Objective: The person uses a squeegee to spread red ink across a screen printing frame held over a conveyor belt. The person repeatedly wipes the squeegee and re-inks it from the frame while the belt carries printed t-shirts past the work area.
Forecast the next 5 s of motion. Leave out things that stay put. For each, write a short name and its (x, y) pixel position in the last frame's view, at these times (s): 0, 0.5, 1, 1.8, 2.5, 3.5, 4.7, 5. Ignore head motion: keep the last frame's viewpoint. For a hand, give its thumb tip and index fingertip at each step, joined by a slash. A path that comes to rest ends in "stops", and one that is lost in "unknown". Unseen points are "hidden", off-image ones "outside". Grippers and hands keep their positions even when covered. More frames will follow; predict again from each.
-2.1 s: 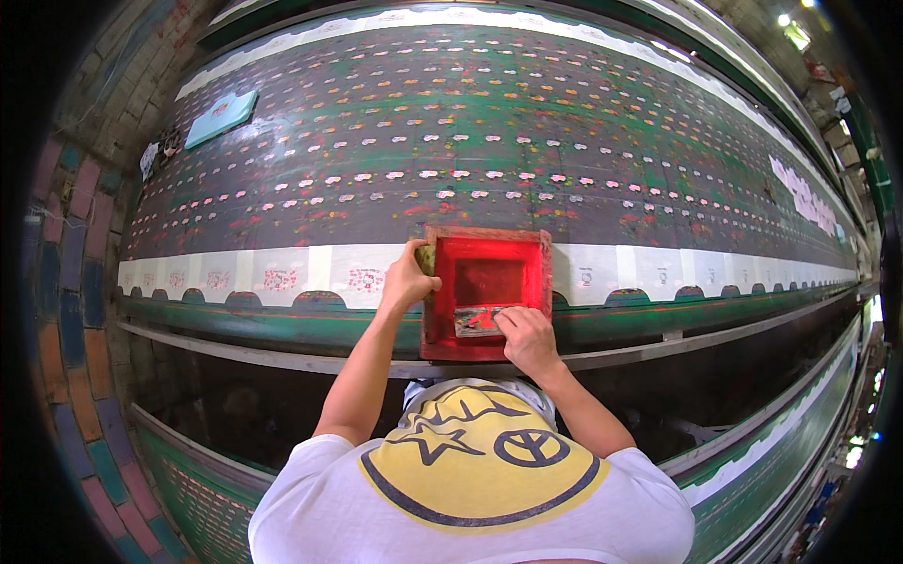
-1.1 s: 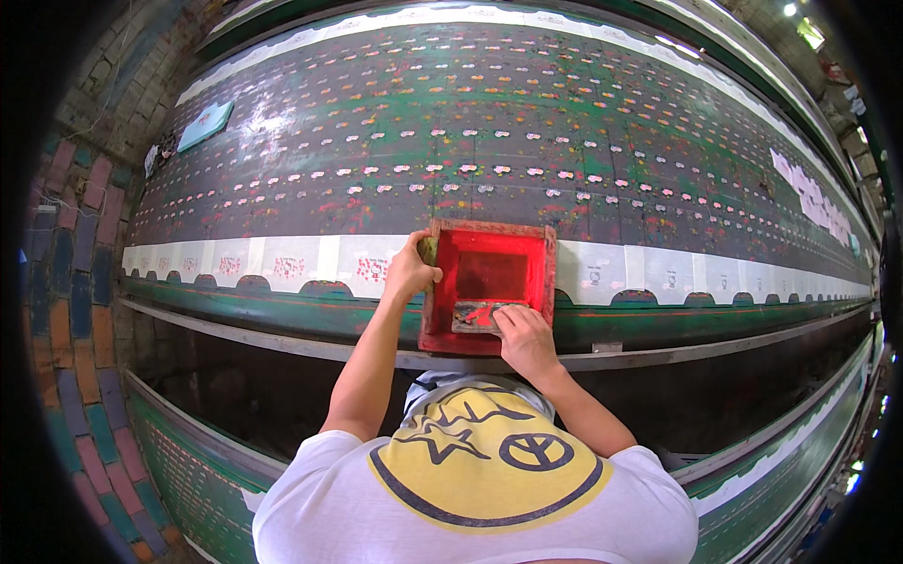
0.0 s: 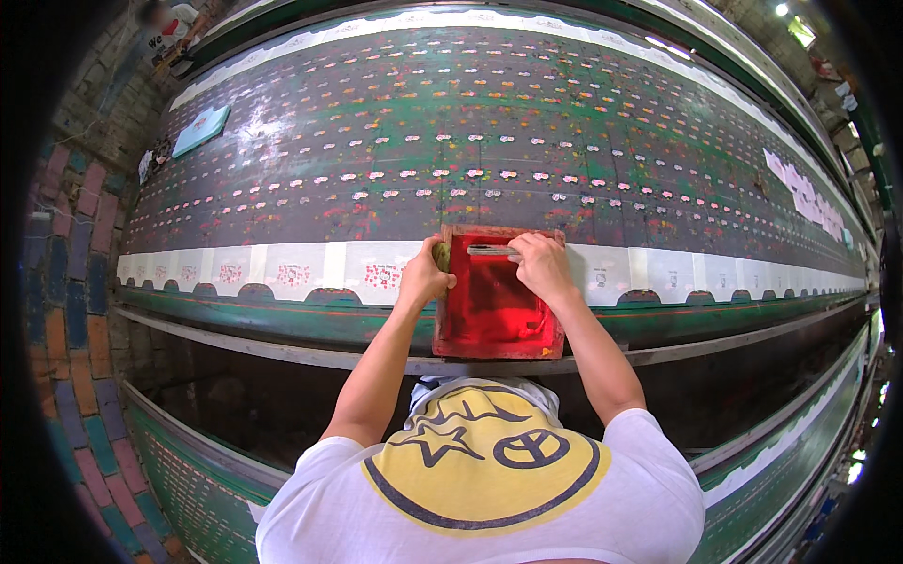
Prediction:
red wooden screen printing frame: (499, 292) (504, 293) (587, 291) (587, 293) (591, 291) (659, 294) stops
small ink-stained squeegee: (497, 251) (504, 315) (593, 310) (599, 312) (596, 256) (673, 315) (671, 319) (670, 265)
left hand: (452, 282)/(437, 241) (453, 282)/(438, 241) (545, 281)/(528, 241) (546, 284)/(529, 245) (549, 283)/(533, 244) (629, 287)/(612, 250) stops
right hand: (515, 257)/(515, 252) (528, 321)/(522, 312) (612, 317)/(608, 307) (618, 320)/(614, 311) (612, 263)/(610, 256) (687, 321)/(684, 312) (685, 320)/(682, 315) (682, 272)/(681, 269)

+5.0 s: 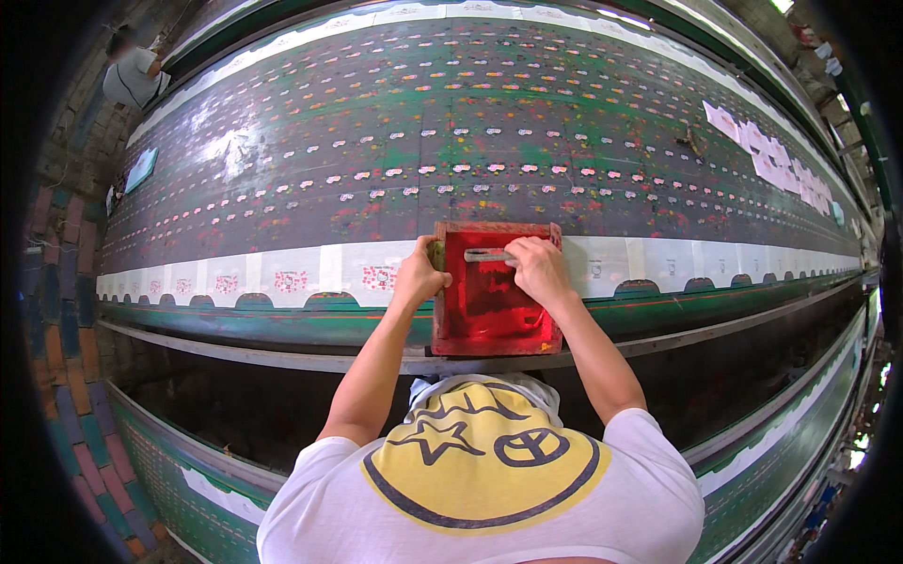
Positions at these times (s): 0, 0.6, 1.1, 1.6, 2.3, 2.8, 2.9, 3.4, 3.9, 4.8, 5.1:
red wooden screen printing frame: (497, 288) (513, 284) (585, 283) (584, 284) (585, 282) (588, 284) (590, 283) (655, 277) (654, 279) (656, 280) (669, 276)
small ink-stained squeegee: (492, 255) (511, 312) (591, 309) (592, 309) (588, 249) (595, 312) (600, 308) (666, 298) (668, 300) (669, 301) (681, 296)
left hand: (448, 280)/(432, 241) (463, 274)/(446, 234) (543, 276)/(523, 238) (544, 276)/(522, 239) (546, 275)/(527, 238) (545, 276)/(527, 237) (549, 273)/(531, 233) (624, 271)/(605, 234) (626, 273)/(606, 239) (627, 272)/(609, 239) (642, 268)/(625, 232)
right hand: (513, 263)/(511, 260) (540, 318)/(531, 308) (611, 315)/(606, 306) (612, 316)/(608, 306) (605, 254)/(604, 249) (615, 317)/(610, 309) (620, 313)/(616, 305) (678, 304)/(677, 294) (679, 306)/(678, 297) (682, 306)/(680, 300) (694, 301)/(691, 294)

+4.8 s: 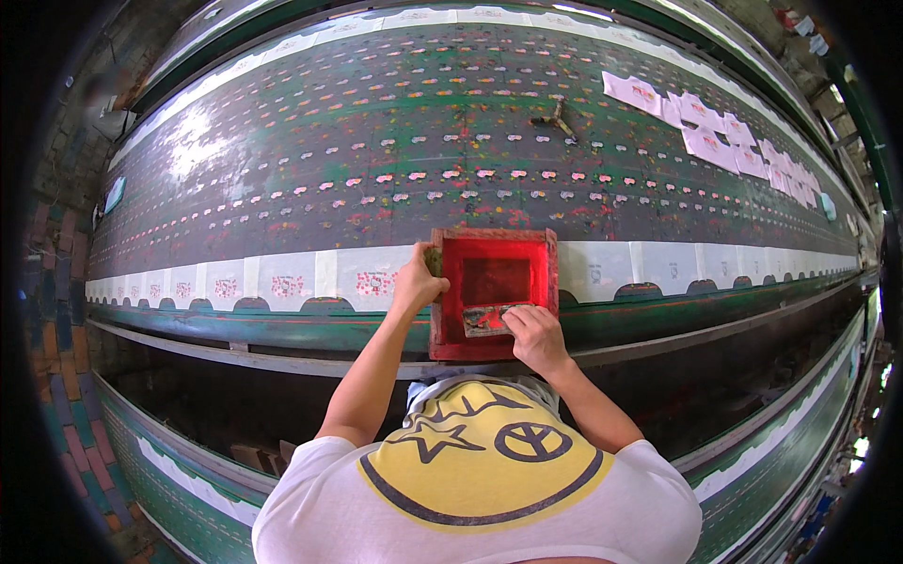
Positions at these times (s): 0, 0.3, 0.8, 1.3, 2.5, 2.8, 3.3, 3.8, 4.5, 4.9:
red wooden screen printing frame: (494, 293) (510, 289) (587, 287) (585, 288) (594, 286) (640, 281) (660, 282) (660, 283) (662, 283) (696, 275)
small ink-stained squeegee: (491, 320) (508, 315) (593, 310) (597, 316) (602, 310) (650, 302) (673, 302) (676, 286) (677, 303) (711, 295)
left hand: (445, 284)/(429, 247) (460, 279)/(443, 239) (543, 279)/(524, 238) (544, 279)/(526, 241) (554, 279)/(534, 240) (605, 275)/(586, 236) (633, 276)/(614, 241) (632, 275)/(614, 241) (636, 274)/(618, 239) (673, 269)/(657, 236)
right hand: (514, 327)/(509, 319) (535, 321)/(526, 312) (610, 314)/(607, 308) (615, 320)/(612, 314) (624, 312)/(619, 306) (666, 305)/(663, 298) (686, 305)/(683, 299) (688, 290)/(687, 285) (691, 305)/(688, 299) (721, 298)/(720, 293)

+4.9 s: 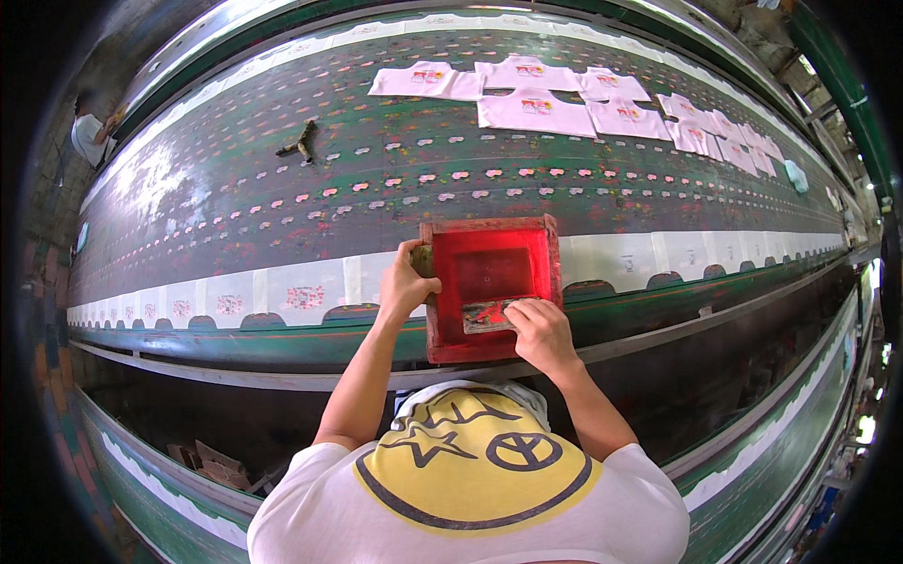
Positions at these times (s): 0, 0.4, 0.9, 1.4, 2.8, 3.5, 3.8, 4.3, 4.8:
red wooden screen printing frame: (492, 289) (530, 289) (530, 290) (533, 289) (614, 281) stops
small ink-stained squeegee: (491, 317) (538, 317) (538, 319) (533, 248) (627, 302) (621, 244) (608, 244) (625, 310) (623, 276)
left hand: (438, 285)/(419, 244) (482, 283)/(463, 246) (483, 284)/(463, 246) (486, 284)/(466, 245) (579, 277)/(557, 241) (580, 277)/(561, 240) (579, 277)/(560, 240) (588, 263)/(558, 238) (588, 277)/(563, 238)
right hand: (518, 321)/(511, 314) (562, 321)/(556, 313) (560, 323)/(555, 314) (554, 256)/(551, 250) (643, 308)/(639, 296) (633, 251)/(633, 245) (622, 249)/(619, 241) (640, 301)/(636, 300) (640, 278)/(637, 273)

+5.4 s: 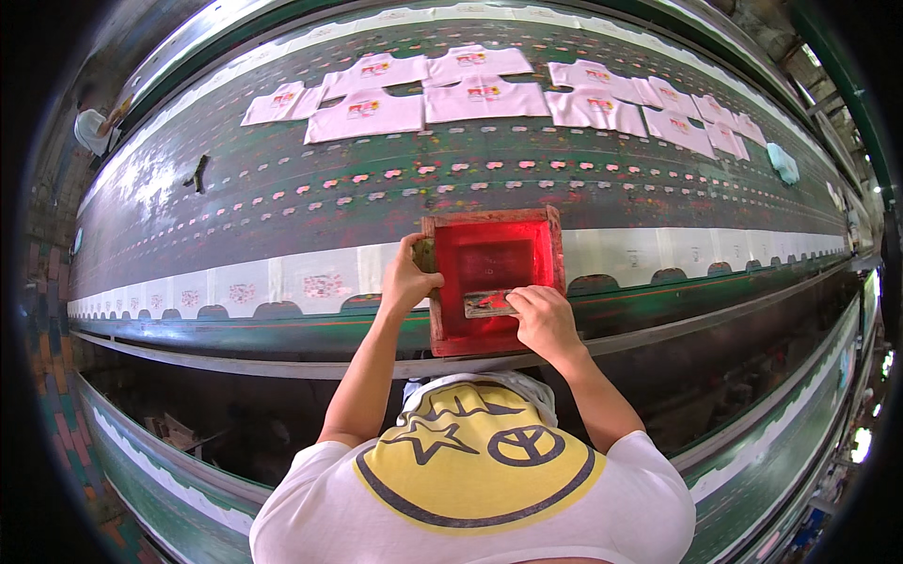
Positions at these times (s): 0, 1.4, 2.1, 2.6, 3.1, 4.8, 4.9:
red wooden screen printing frame: (497, 282) (541, 282) (545, 282) (617, 275) (617, 274) (682, 273) (680, 272)
small ink-stained squeegee: (492, 303) (541, 276) (545, 305) (623, 293) (629, 293) (694, 288) (692, 287)
left hand: (440, 278)/(423, 237) (493, 276)/(475, 237) (498, 276)/(478, 238) (578, 268)/(557, 230) (583, 267)/(561, 232) (656, 266)/(639, 233) (657, 265)/(639, 232)
right hand: (517, 308)/(513, 300) (561, 286)/(557, 275) (567, 309)/(562, 302) (640, 297)/(636, 289) (646, 299)/(641, 291) (706, 292)/(704, 285) (704, 292)/(701, 283)

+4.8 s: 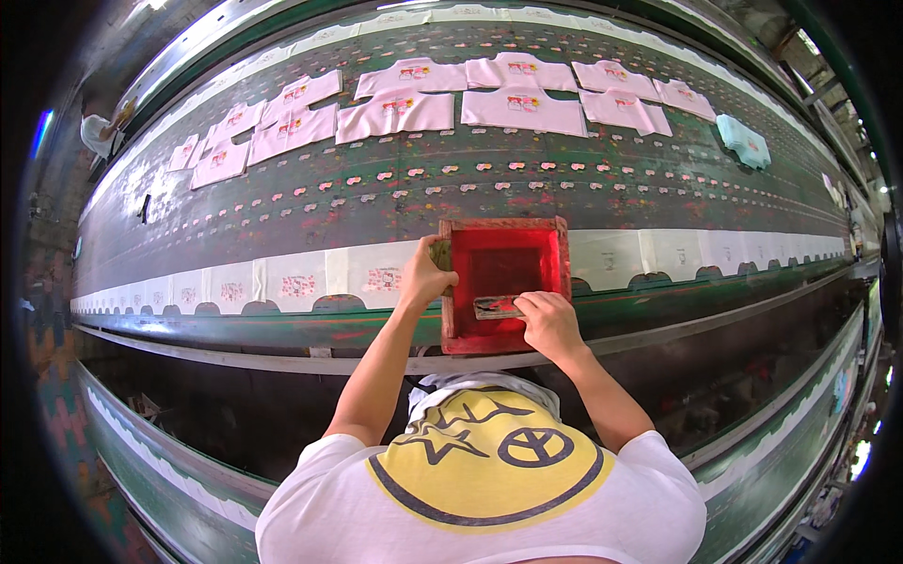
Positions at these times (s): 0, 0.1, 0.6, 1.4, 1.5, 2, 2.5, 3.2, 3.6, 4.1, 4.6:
red wooden screen printing frame: (505, 286) (505, 285) (503, 280) (507, 281) (508, 282) (589, 273) (597, 273) (595, 273) (599, 274) (657, 266) (666, 268)
small ink-stained squeegee: (501, 307) (503, 306) (504, 324) (502, 309) (503, 312) (592, 297) (607, 295) (602, 254) (606, 300) (665, 283) (676, 285)
left hand: (454, 278)/(438, 238) (456, 276)/(438, 237) (455, 273)/(437, 236) (457, 275)/(443, 236) (455, 275)/(442, 236) (543, 266)/(523, 225) (557, 266)/(538, 228) (556, 267)/(537, 230) (559, 269)/(538, 231) (625, 260)/(605, 223) (639, 261)/(619, 227)
right hand: (525, 313)/(520, 305) (529, 313)/(520, 301) (530, 333)/(523, 321) (527, 310)/(521, 304) (529, 316)/(522, 308) (611, 302)/(607, 295) (625, 302)/(620, 294) (618, 259)/(618, 254) (624, 304)/(620, 297) (679, 288)/(676, 281) (690, 291)/(686, 283)

